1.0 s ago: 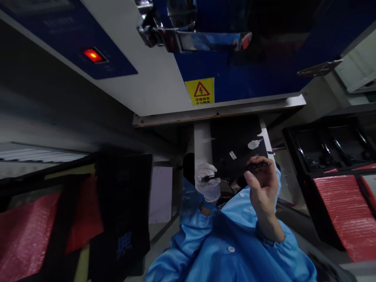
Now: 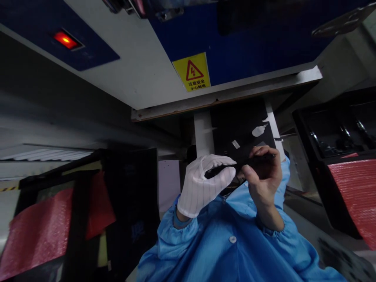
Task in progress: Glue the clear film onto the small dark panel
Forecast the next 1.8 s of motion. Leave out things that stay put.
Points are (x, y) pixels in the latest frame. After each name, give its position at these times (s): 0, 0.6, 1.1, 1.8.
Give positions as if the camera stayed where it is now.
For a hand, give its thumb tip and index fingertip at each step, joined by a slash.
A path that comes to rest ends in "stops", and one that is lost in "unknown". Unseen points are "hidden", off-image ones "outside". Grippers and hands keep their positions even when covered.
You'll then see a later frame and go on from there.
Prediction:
small dark glossy panel: (240, 164) (237, 175) (240, 186) (238, 192)
left hand: (226, 165)/(234, 166) (226, 176)/(238, 171) (227, 197)/(233, 193) (230, 199)/(242, 183)
right hand: (243, 161)/(257, 157) (233, 176)/(246, 161) (238, 194)/(242, 182) (237, 197)/(244, 181)

